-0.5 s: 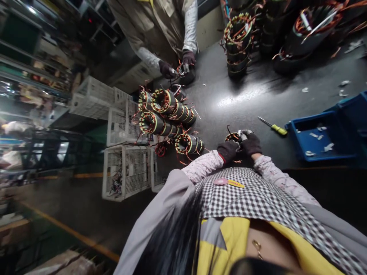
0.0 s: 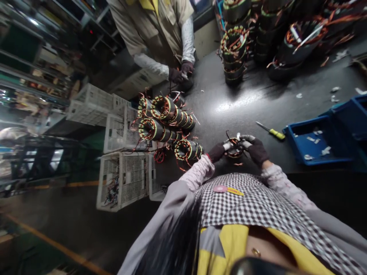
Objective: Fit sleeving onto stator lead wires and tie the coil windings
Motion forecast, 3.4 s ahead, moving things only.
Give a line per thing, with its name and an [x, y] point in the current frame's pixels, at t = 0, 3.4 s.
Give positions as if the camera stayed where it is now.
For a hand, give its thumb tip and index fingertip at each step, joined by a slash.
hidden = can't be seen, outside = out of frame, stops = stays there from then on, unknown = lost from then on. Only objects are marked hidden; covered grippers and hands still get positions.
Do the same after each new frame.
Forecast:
copper-wound stator with white sleeves: [234, 148] [338, 13]
left hand: [236, 142]/[233, 146] [219, 91]/[210, 88]
right hand: [237, 141]/[237, 139] [310, 16]/[324, 15]

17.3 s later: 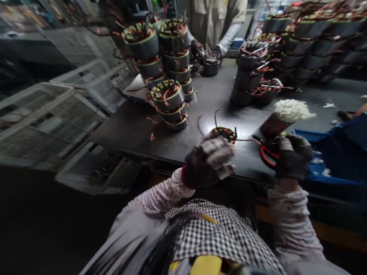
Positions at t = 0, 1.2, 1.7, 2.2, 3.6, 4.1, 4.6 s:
copper-wound stator with dark leads: [222, 139] [228, 147] [227, 146] [227, 145] [229, 148] [228, 150] [226, 151]
white cable tie: hidden [246, 177] [236, 166] [237, 156] hidden hidden hidden
left hand: [226, 157]/[220, 141] [228, 153]/[231, 148] [230, 153]/[229, 145] [231, 154]/[233, 151] [229, 160]/[227, 146] unknown
right hand: [278, 139]/[282, 139] [256, 190]/[249, 187] [240, 179]/[242, 179] [237, 159]/[238, 158] unknown

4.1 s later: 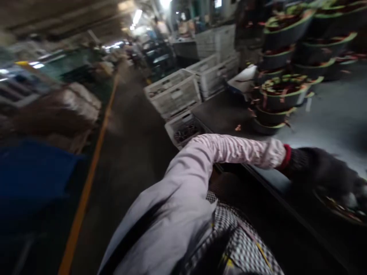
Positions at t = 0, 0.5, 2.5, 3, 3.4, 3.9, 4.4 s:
copper-wound stator with dark leads: [332, 187] [327, 186] [334, 185] [336, 185] [339, 185] stops
white cable tie: hidden outside hidden hidden [326, 212] [352, 209] [351, 204]

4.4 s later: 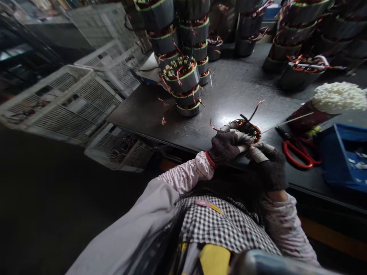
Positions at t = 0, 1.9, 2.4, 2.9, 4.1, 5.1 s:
white cable tie: [286, 123] hidden hidden hidden hidden [261, 116]
white cable tie: [252, 146] hidden hidden hidden [267, 119] [272, 110]
white cable tie: hidden hidden hidden hidden [257, 155] [249, 165]
left hand: [246, 145]/[250, 143] [255, 154]/[257, 151] unknown

